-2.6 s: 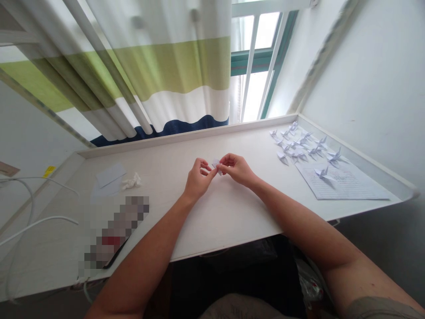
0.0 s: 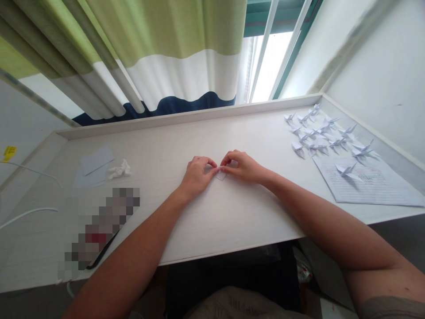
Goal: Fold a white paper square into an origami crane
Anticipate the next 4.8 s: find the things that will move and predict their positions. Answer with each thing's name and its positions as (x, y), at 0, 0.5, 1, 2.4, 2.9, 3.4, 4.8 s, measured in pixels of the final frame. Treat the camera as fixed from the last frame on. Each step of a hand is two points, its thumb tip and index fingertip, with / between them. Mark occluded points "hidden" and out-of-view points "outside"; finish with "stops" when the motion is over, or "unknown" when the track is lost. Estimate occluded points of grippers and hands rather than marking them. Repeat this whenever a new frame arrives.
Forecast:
small folded white paper: (221, 174) (220, 166) (220, 166) (221, 161) (223, 163) stops
left hand: (218, 169)/(216, 168) (219, 162)/(219, 166) (219, 163)/(221, 167) (218, 159)/(217, 158) (221, 162)/(219, 159) (222, 159)/(215, 164) (221, 163)/(219, 162)
right hand: (219, 169)/(222, 171) (220, 161)/(220, 164) (220, 162)/(222, 166) (217, 167)/(217, 161) (221, 157)/(226, 166) (220, 159)/(220, 161) (219, 162)/(219, 164)

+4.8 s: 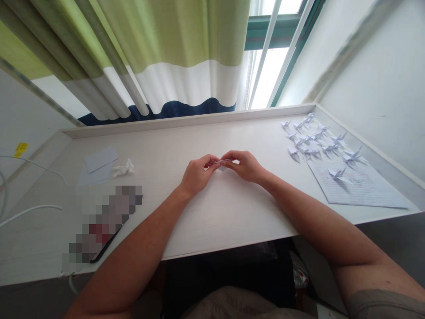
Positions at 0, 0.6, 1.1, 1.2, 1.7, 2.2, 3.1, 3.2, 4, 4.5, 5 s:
left hand: (222, 164)/(220, 163) (218, 164)/(219, 169) (221, 162)/(219, 167) (223, 163)/(219, 164) (222, 162)/(219, 159) (225, 163)/(220, 164) (221, 161)/(216, 161) (219, 160)/(216, 161) (213, 155)/(213, 160) (220, 160)/(220, 158) (222, 161)/(222, 159)
right hand: (220, 163)/(220, 165) (221, 163)/(221, 166) (220, 163)/(221, 165) (221, 162)/(221, 163) (221, 165)/(220, 162) (222, 158)/(223, 163) (222, 159)/(222, 159) (223, 158)/(222, 158) (220, 172)/(219, 171) (222, 168)/(222, 168) (222, 162)/(220, 164)

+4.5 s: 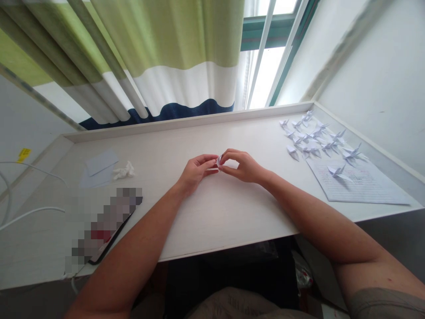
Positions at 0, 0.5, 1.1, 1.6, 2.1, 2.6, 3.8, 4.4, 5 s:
left hand: (218, 160)/(219, 158) (220, 161)/(220, 159) (219, 158)/(212, 152) (221, 161)/(213, 151) (221, 159)/(211, 154) (222, 159)/(212, 155) (218, 159)/(214, 162) stops
right hand: (220, 168)/(220, 168) (219, 162)/(218, 164) (220, 161)/(219, 167) (220, 161)/(218, 165) (217, 165)/(219, 167) (216, 164)/(220, 168) (218, 175)/(215, 174) (218, 162)/(221, 160) (219, 159)/(222, 164)

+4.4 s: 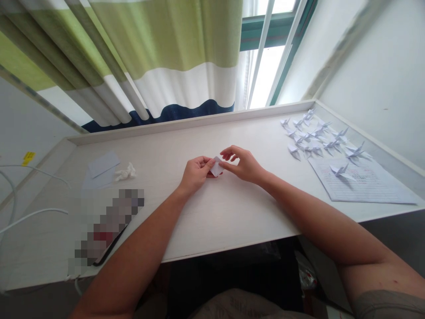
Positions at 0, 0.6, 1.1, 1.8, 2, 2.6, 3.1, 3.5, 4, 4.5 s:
right hand: (218, 163)/(221, 160) (219, 159)/(222, 165) (219, 163)/(216, 162) (219, 159)/(221, 158) (219, 161)/(220, 160) (219, 162)/(220, 163) (219, 161)/(221, 162) (219, 163)/(220, 163) (218, 160)/(218, 162) (223, 156)/(224, 165)

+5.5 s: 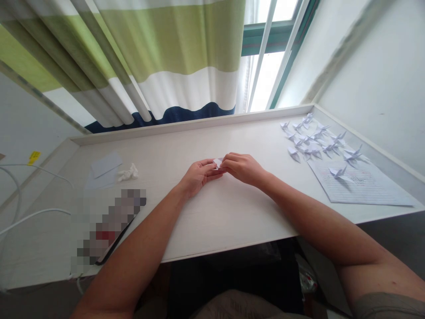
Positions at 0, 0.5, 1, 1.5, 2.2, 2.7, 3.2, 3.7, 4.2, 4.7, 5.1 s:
small folded white paper: (218, 164) (223, 169) (220, 171) (222, 167) (222, 169) (221, 163) (222, 165) (223, 166) (223, 167) (224, 170) (223, 171)
left hand: (220, 165)/(222, 164) (226, 168)/(223, 165) (227, 163)/(221, 168) (223, 160)/(222, 165) (226, 162)/(221, 166) (224, 160)/(217, 163) (227, 165)/(220, 166) (230, 171)/(221, 168) stops

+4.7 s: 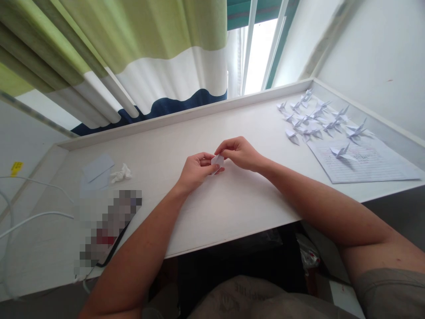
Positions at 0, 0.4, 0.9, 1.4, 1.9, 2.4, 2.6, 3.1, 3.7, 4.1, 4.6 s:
left hand: (226, 165)/(218, 161) (227, 163)/(218, 159) (226, 168)/(219, 161) (220, 153)/(215, 157) (221, 154)/(215, 156) (222, 155)/(215, 156) (221, 156)/(214, 157) (219, 153)/(213, 156) (224, 155)/(219, 162) (224, 156)/(217, 163) (221, 153)/(219, 160)
right hand: (222, 155)/(216, 158) (211, 157)/(216, 157) (213, 158)/(217, 160) (212, 151)/(216, 153) (219, 153)/(216, 152) (213, 151)/(219, 156) (213, 153)/(217, 157) (214, 151)/(217, 155) (213, 142)/(219, 152) (211, 153)/(217, 155) (214, 149)/(218, 155)

